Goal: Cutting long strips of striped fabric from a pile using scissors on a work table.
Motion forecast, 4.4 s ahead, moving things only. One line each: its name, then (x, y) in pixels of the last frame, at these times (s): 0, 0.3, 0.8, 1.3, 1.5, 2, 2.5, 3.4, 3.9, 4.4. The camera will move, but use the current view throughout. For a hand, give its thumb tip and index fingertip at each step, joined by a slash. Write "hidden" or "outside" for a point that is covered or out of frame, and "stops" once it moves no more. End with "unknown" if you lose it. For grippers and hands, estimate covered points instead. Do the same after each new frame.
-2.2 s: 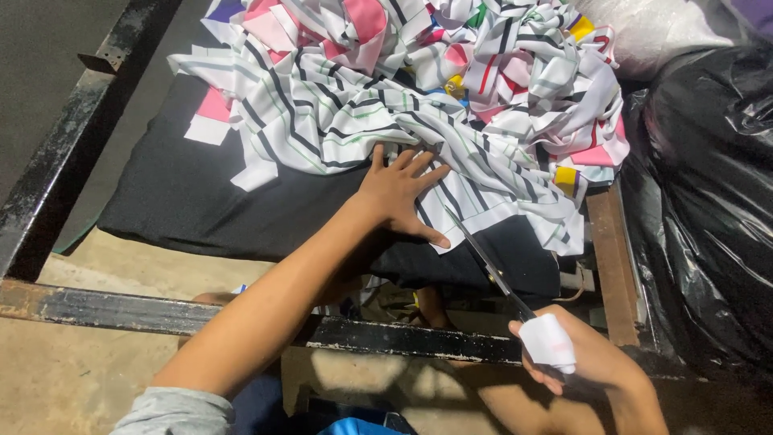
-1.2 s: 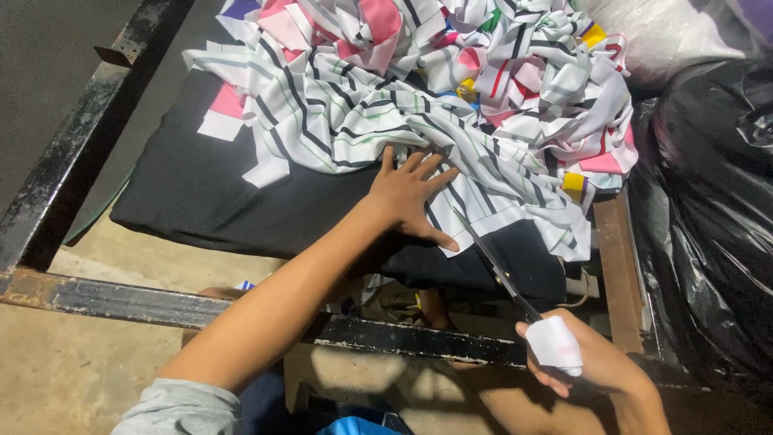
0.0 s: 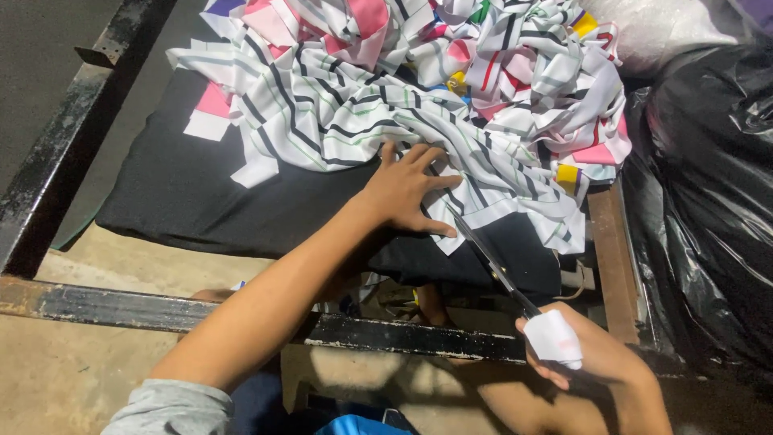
large black scissors with white-wrapped handle: (516, 295) (514, 288) (515, 287) (514, 289) (507, 280) (508, 282) (509, 280) (501, 272) stops
right hand: (529, 332)/(525, 337) (523, 327)/(528, 329) (526, 334)/(530, 325) (521, 330)/(530, 330) (510, 313)/(532, 321) (512, 314)/(532, 322) (509, 310)/(544, 348) (495, 300)/(543, 349) (494, 294)/(543, 350) (497, 293)/(542, 341)

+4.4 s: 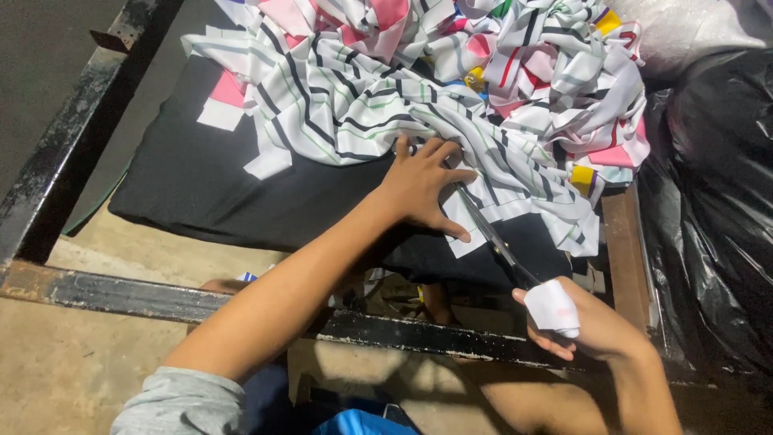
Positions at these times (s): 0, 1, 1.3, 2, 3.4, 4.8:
large black scissors with white-wrapped handle: (516, 267) (550, 293) (543, 287) (529, 272) stops
left hand: (464, 244)/(473, 177) (463, 235)/(467, 179) (451, 219)/(462, 168) (463, 236)/(472, 180) (467, 245)/(477, 192) (469, 248)/(480, 190)
right hand: (510, 294)/(555, 344) (567, 329)/(578, 351) (560, 330)/(567, 337) (540, 311)/(551, 331) (542, 301)/(553, 315) (534, 305)/(559, 323)

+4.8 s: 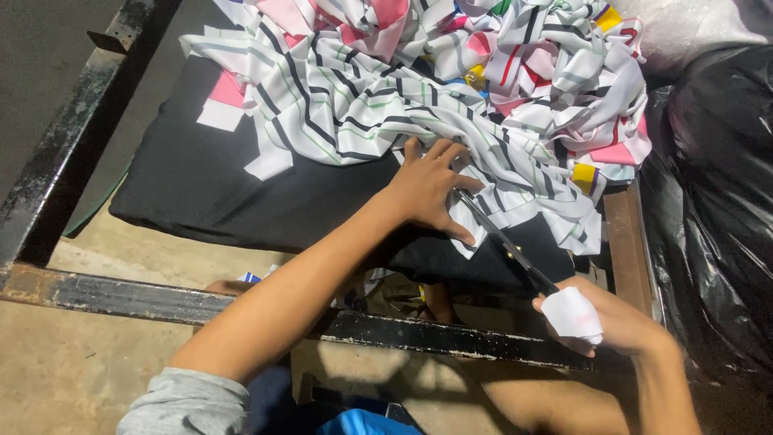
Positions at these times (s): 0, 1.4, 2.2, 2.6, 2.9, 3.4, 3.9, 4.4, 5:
large black scissors with white-wrapped handle: (529, 271) (563, 280) (540, 282) (449, 347) (452, 340) (447, 329) (442, 325) (446, 321) (457, 326)
white fabric with black and green stripes: (419, 123) (420, 123) (441, 138) (447, 144) (439, 141) (434, 138) (432, 135) (436, 127) (429, 130)
left hand: (470, 248)/(481, 189) (468, 227)/(470, 187) (462, 265)/(459, 261) (410, 270)/(416, 240) (424, 271)/(431, 197) (428, 259)/(433, 208) (465, 228)/(465, 212) (470, 202)/(471, 192) (423, 256)/(425, 213)
right hand: (536, 304)/(561, 323) (589, 327)/(582, 316) (544, 333)/(540, 354) (486, 379)/(473, 424) (480, 372)/(453, 411) (491, 367)/(441, 397) (484, 356)/(437, 393) (452, 388)/(458, 403) (464, 359)/(467, 390)

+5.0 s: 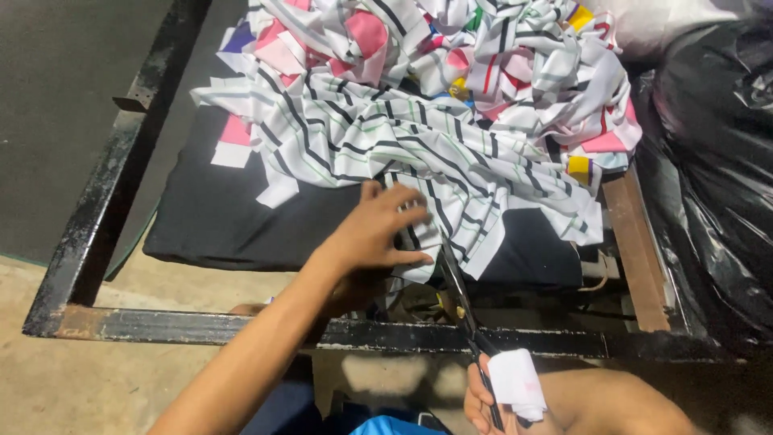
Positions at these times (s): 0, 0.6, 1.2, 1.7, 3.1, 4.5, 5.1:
large black scissors with white-wrapped handle: (469, 326) (471, 317) (470, 316) (469, 315) (460, 307) (456, 296) (451, 287)
left hand: (427, 263)/(425, 223) (421, 255)/(429, 239) (429, 251)/(428, 241) (428, 254)/(428, 241) (422, 254)/(422, 242) (419, 257)/(419, 243) (422, 262)/(420, 250)
right hand: (479, 357)/(485, 386) (482, 343)/(481, 383) (481, 342)/(482, 383) (491, 339)/(486, 385) (464, 357)/(456, 353) (459, 346)/(449, 314) (441, 313)/(458, 366)

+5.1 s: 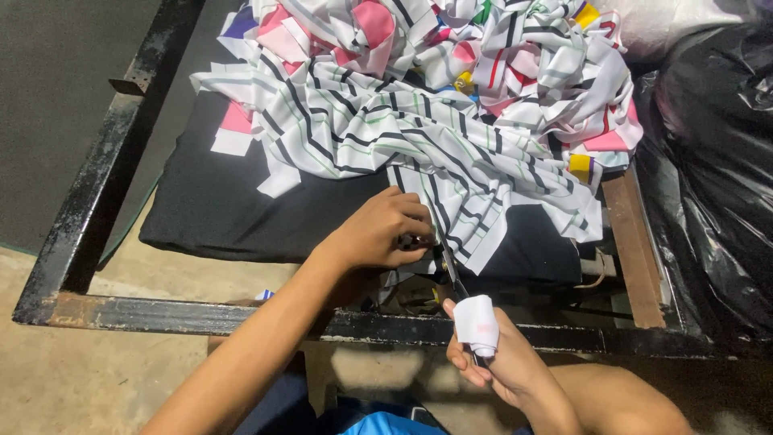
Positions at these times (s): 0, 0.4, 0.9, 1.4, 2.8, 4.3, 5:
large black scissors with white-wrapped handle: (455, 279) (453, 274) (454, 271) (451, 273) (448, 268) (448, 257) (448, 255)
left hand: (426, 253)/(425, 242) (417, 218)/(406, 208) (418, 217)/(411, 214) (413, 222)/(409, 214) (416, 216)/(417, 215) (419, 228)/(423, 224) (415, 212)/(411, 193)
right hand: (445, 305)/(461, 358) (453, 317)/(453, 326) (465, 302)/(468, 339) (457, 310)/(463, 334) (450, 319)/(452, 324) (452, 293)/(442, 284) (454, 298)/(453, 300)

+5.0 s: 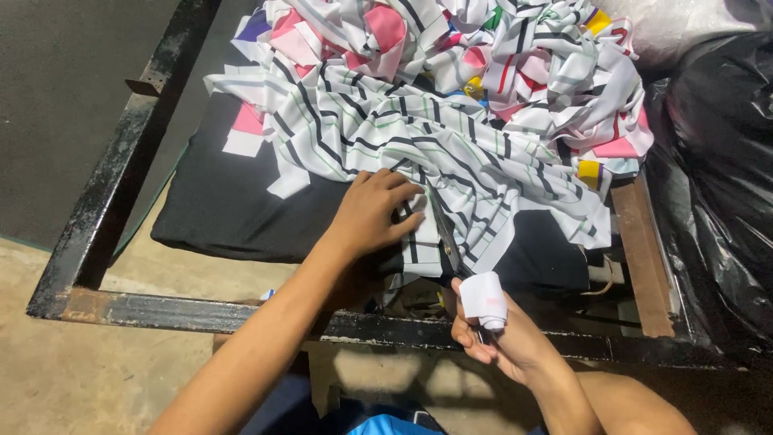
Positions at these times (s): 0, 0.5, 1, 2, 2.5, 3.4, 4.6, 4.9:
large black scissors with white-wrapped handle: (454, 259) (459, 265) (458, 263) (486, 291) (500, 194) (557, 233) (508, 292) (500, 321)
white fabric with black and green stripes: (424, 146) (427, 146) (425, 146) (443, 150) (444, 157) (472, 155) (470, 175) (471, 175)
left hand: (422, 215)/(418, 197) (415, 212)/(420, 211) (414, 223)/(415, 217) (491, 161)/(489, 155) (406, 179)/(387, 109) (445, 109)/(395, 98) (423, 248)/(401, 244) (408, 249)/(385, 281)
right hand: (460, 303)/(459, 304) (465, 308)/(465, 313) (473, 310)/(457, 293) (492, 345)/(508, 384) (489, 255)/(490, 240) (550, 286)/(597, 298) (523, 340)/(504, 329) (508, 353)/(529, 394)

